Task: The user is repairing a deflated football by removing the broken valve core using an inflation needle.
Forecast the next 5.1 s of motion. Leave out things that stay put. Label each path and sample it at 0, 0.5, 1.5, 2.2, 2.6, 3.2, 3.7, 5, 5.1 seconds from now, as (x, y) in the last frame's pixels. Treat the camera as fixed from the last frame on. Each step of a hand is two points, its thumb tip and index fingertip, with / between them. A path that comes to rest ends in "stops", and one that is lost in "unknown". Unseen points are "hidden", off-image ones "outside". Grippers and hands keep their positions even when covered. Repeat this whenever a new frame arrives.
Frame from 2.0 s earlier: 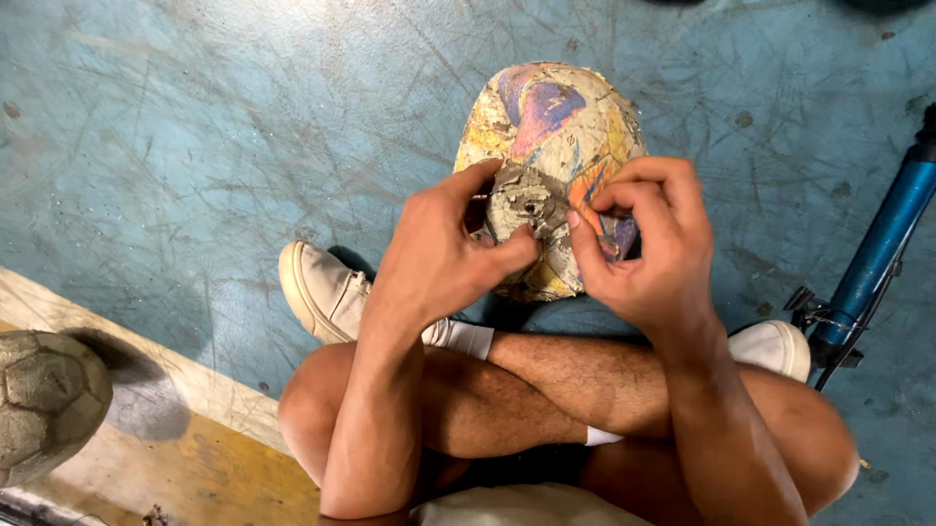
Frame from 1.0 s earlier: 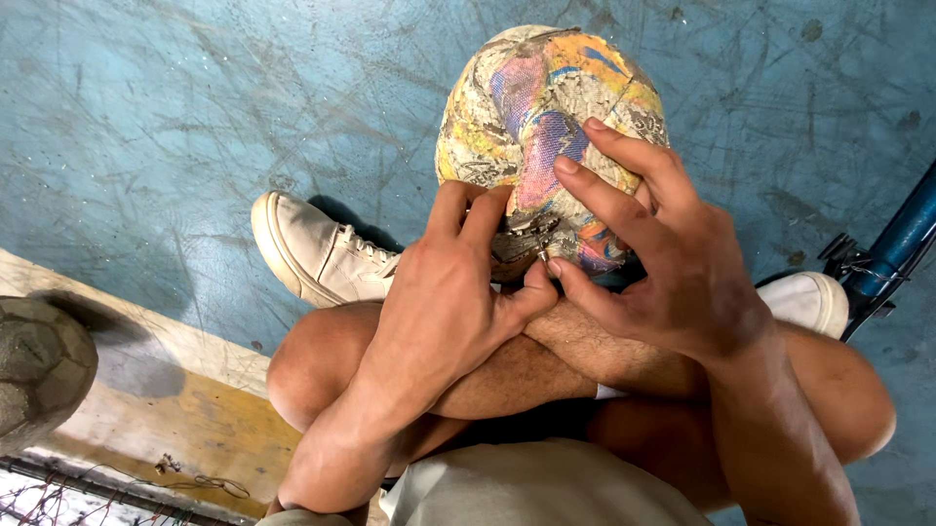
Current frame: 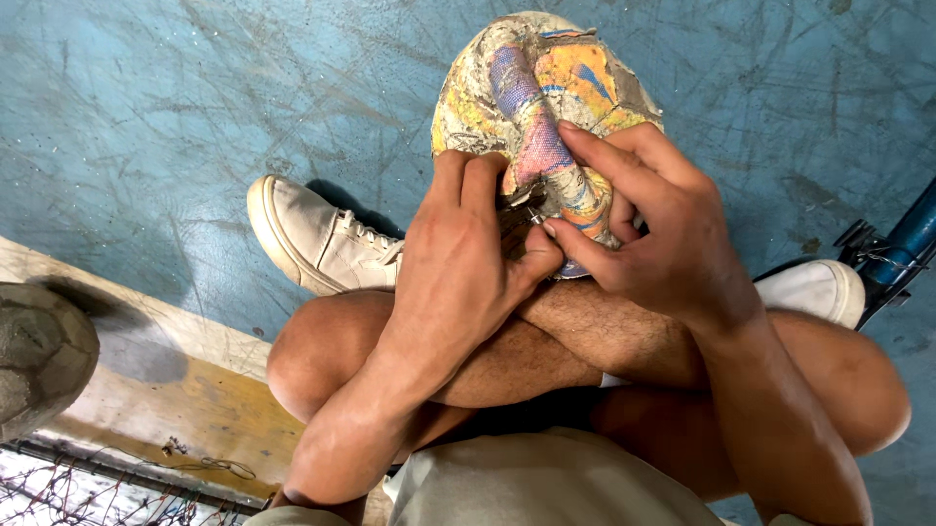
worn multicolored deflated football: (546, 134) (538, 134) (509, 160) (509, 166) (503, 164) (507, 176) (509, 179) (501, 176) (503, 173)
metal inflation needle: (535, 216) (524, 211) (533, 214) (533, 236) (535, 223) (534, 209) (534, 198) hidden hidden
left hand: (542, 230)/(510, 169) (532, 219)/(506, 179) (524, 220)/(494, 156) (521, 248)/(517, 165) (540, 243)/(520, 184) (536, 220)/(524, 179) (535, 206)/(519, 161) (522, 173)/(504, 145) (525, 162)/(503, 135)
right hand: (556, 221)/(561, 133) (546, 209)/(553, 145) (548, 222)/(553, 119) (547, 247)/(563, 174) (551, 229)/(549, 166) (550, 202)/(551, 174) (546, 193)/(554, 159) (562, 130)/(600, 131) (560, 128)/(597, 122)

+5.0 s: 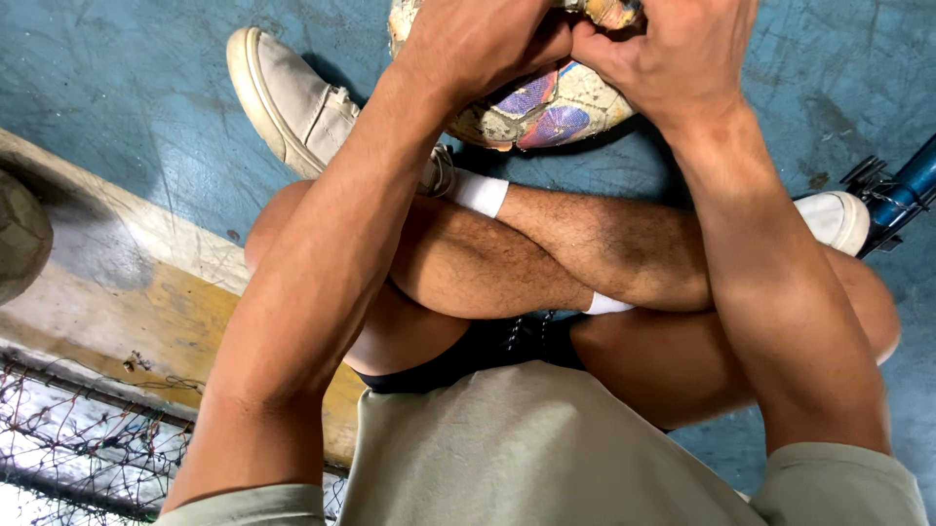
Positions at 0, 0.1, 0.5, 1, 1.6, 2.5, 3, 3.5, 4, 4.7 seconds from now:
worn multicolored deflated football: (526, 58) (531, 50) (565, 9) outside outside outside (604, 19) (603, 14) (595, 13) (579, 28)
metal inflation needle: hidden hidden (595, 11) outside outside outside (594, 72) (593, 61) (587, 54) (578, 50)
left hand: (551, 52)/(536, 17) (558, 36)/(538, 1) (560, 2)/outside outside outside outside (589, 79)/(566, 33) (594, 76)/(571, 27) (603, 63)/(571, 22) (590, 52)/(572, 29)
right hand: (599, 11)/(644, 9) (601, 0)/outside (609, 17)/outside (638, 9)/outside outside outside (605, 87)/outside (607, 83)/outside (608, 68)/outside (593, 66)/(624, 11)

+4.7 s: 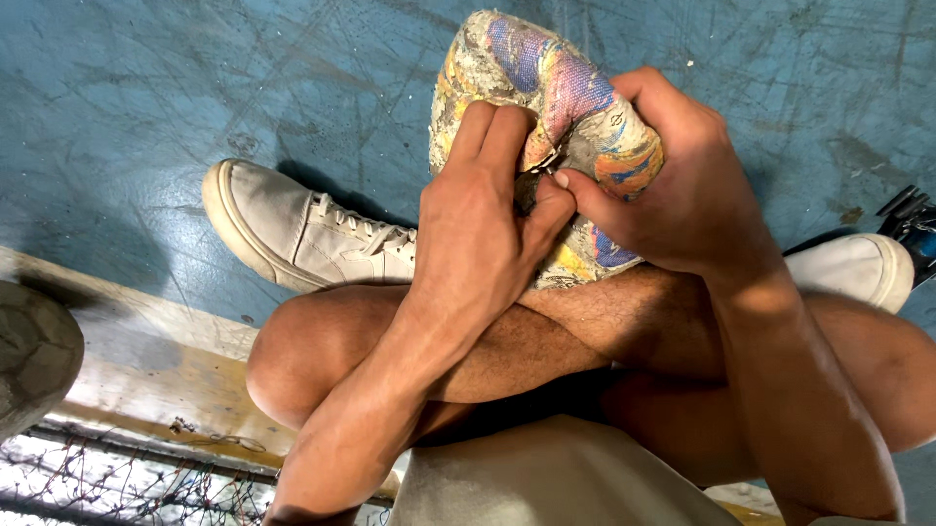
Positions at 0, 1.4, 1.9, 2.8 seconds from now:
worn multicolored deflated football: (546, 146) (534, 113) (550, 132) (571, 194)
metal inflation needle: (547, 169) (569, 136) hidden hidden
left hand: (558, 182)/(536, 158) (528, 169)/(505, 51) (551, 160)/(535, 48) (594, 147)/(566, 65)
right hand: (567, 172)/(593, 117) (572, 124)/(578, 137) (572, 148)/(590, 129) (595, 180)/(604, 149)

